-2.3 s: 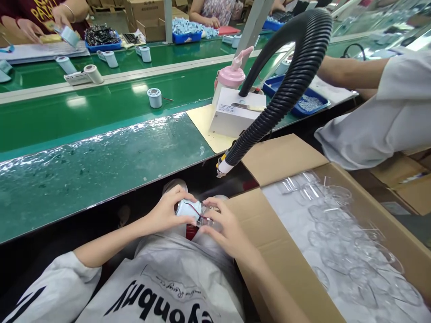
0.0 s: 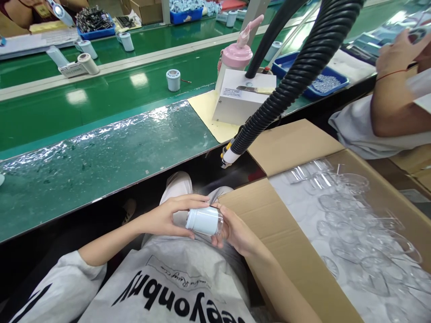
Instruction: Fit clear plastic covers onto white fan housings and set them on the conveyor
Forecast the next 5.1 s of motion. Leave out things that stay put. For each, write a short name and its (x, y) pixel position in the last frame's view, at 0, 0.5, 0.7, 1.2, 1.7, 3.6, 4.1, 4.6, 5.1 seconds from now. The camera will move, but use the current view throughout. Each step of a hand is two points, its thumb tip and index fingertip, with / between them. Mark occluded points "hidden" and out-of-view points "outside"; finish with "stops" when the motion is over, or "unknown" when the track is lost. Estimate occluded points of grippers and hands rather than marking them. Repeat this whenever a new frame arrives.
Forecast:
pale blue-white fan housing with wires: (202, 221) (201, 216) (201, 217) (202, 220) (203, 222) (152, 93) stops
clear plastic cover: (210, 223) (207, 217) (207, 219) (206, 221) (206, 223) (153, 95) stops
pale blue-white fan housing with wires: hidden hidden hidden hidden hidden outside outside (138, 185) (195, 203)
left hand: (194, 241)/(211, 205) (198, 233)/(205, 200) (199, 234)/(206, 200) (193, 239)/(209, 199) (194, 244)/(209, 198) (102, 130)/(94, 122) (3, 164)/outside (137, 165)/(149, 176) (203, 205)/(205, 201)
right hand: (219, 204)/(208, 215) (215, 236)/(212, 201) (211, 233)/(210, 215) (209, 239)/(208, 208) (206, 240)/(208, 213) unknown

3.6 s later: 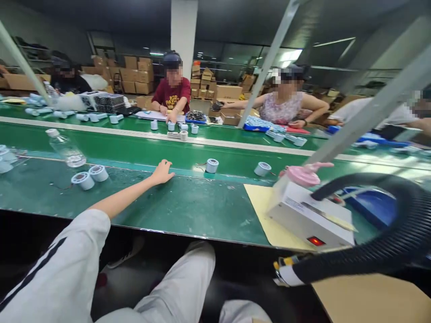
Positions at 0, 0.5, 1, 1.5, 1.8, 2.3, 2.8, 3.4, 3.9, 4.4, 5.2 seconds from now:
pale blue-white fan housing with wires: (98, 173) (99, 173) (187, 239) (233, 305) (233, 309) (240, 317) outside outside outside outside (261, 288)
clear plastic cover: hidden hidden hidden (253, 316) outside outside outside outside outside outside (263, 294)
left hand: (175, 173)/(173, 165) (118, 167)/(102, 167) (194, 221)/(194, 233) (241, 316)/(243, 311) outside/(247, 306) outside/(248, 302) outside/(257, 316) outside outside outside/(251, 317) (253, 301)/(258, 271)

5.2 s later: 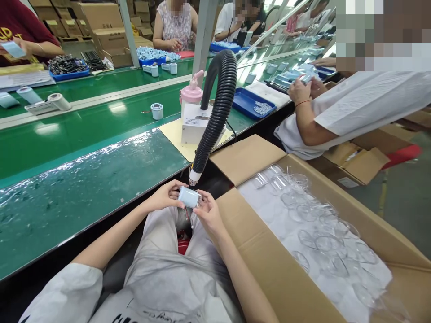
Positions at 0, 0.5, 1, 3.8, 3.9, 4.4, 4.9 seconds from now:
pale blue-white fan housing with wires: (189, 197) (181, 216) (184, 232) (120, 121) stops
clear plastic cover: (193, 199) (187, 218) (188, 233) (120, 123) stops
pale blue-white fan housing with wires: hidden hidden hidden (119, 214) (150, 213) (175, 236) (181, 239)
clear plastic cover: hidden hidden hidden (196, 224) (190, 223) (196, 225) (197, 238)
left hand: (186, 209)/(186, 188) (178, 231)/(183, 202) (175, 255)/(186, 210) (115, 194)/(121, 201) (147, 193)/(154, 204) (185, 233)/(186, 232) (185, 260)/(194, 227)
right hand: (191, 210)/(197, 193) (186, 233)/(186, 211) (187, 251)/(184, 223) (193, 229)/(183, 214) (194, 233)/(185, 213) (196, 238)/(189, 234) (193, 230)/(201, 243)

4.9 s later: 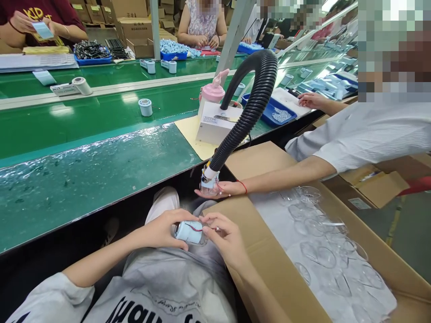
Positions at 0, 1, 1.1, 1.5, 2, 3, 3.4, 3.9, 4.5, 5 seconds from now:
pale blue-white fan housing with wires: (189, 231) (192, 235) (192, 235) (192, 237) (192, 239) (196, 187) (194, 188) (191, 219) (192, 231) (192, 236)
clear plastic cover: (206, 232) (206, 237) (205, 238) (201, 237) (200, 242) (201, 192) (199, 192) (199, 223) (202, 234) (201, 239)
left hand: (192, 251)/(203, 222) (188, 256)/(203, 218) (188, 257)/(203, 218) (187, 259)/(203, 220) (186, 259)/(203, 222) (197, 188)/(197, 173) (194, 192)/(196, 173) (184, 236)/(198, 205) (182, 252)/(201, 216) (182, 257)/(201, 219)
right hand: (203, 225)/(209, 238) (203, 250)/(200, 225) (204, 250)/(201, 225) (207, 241)/(201, 224) (207, 228)/(201, 233) (206, 182)/(196, 185) (206, 184)/(195, 188) (198, 237)/(200, 217) (204, 243)/(201, 221) (209, 223)/(201, 230)

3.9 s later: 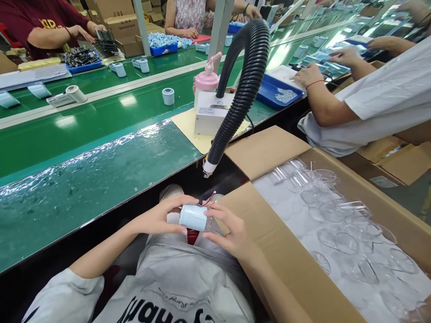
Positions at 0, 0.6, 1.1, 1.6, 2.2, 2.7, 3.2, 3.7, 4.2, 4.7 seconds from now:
pale blue-white fan housing with wires: (193, 217) (195, 229) (195, 234) (195, 235) (193, 231) (195, 236) (197, 241) (195, 247) (195, 251) (196, 252)
clear plastic cover: (203, 220) (205, 232) (205, 236) (204, 236) (201, 233) (204, 239) (208, 243) (210, 250) (211, 254) (209, 254)
left hand: (188, 235)/(200, 202) (187, 251)/(203, 213) (187, 256)/(203, 217) (188, 255)/(203, 220) (189, 250)/(197, 214) (188, 263)/(200, 216) (188, 268)/(195, 234) (183, 274)/(190, 255) (185, 276)/(192, 260) (184, 276)/(192, 270)
right hand: (202, 234)/(202, 214) (208, 241)/(204, 218) (212, 220)/(206, 227) (208, 212)/(195, 240) (210, 237)/(202, 217) (204, 262)/(202, 223) (210, 250)/(207, 243) (213, 255)/(205, 252) (211, 262)/(205, 253) (211, 263)/(208, 253)

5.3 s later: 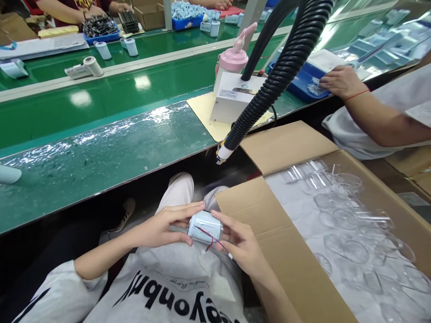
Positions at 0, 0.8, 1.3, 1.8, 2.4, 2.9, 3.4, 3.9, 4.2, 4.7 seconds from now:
pale blue-white fan housing with wires: (205, 228) (205, 224) (206, 230) (205, 234) (204, 247) (206, 279) (210, 294) (206, 214) (200, 197) (207, 185)
clear plastic cover: (209, 229) (209, 225) (209, 231) (209, 235) (208, 248) (211, 281) (215, 298) (209, 216) (206, 204) (211, 190)
left hand: (194, 248)/(208, 204) (200, 227)/(209, 203) (197, 257)/(211, 207) (196, 257)/(207, 218) (190, 260)/(205, 229) (190, 317)/(205, 248) outside/(213, 263) (208, 231)/(207, 198) (202, 204)/(206, 182) (209, 183)/(205, 177)
right hand: (213, 244)/(208, 214) (212, 245)/(207, 210) (217, 240)/(207, 214) (224, 223)/(203, 232) (215, 270)/(205, 228) (220, 306)/(208, 252) (215, 321)/(219, 277) (215, 218)/(209, 202) (197, 218)/(205, 190) (202, 190)/(211, 179)

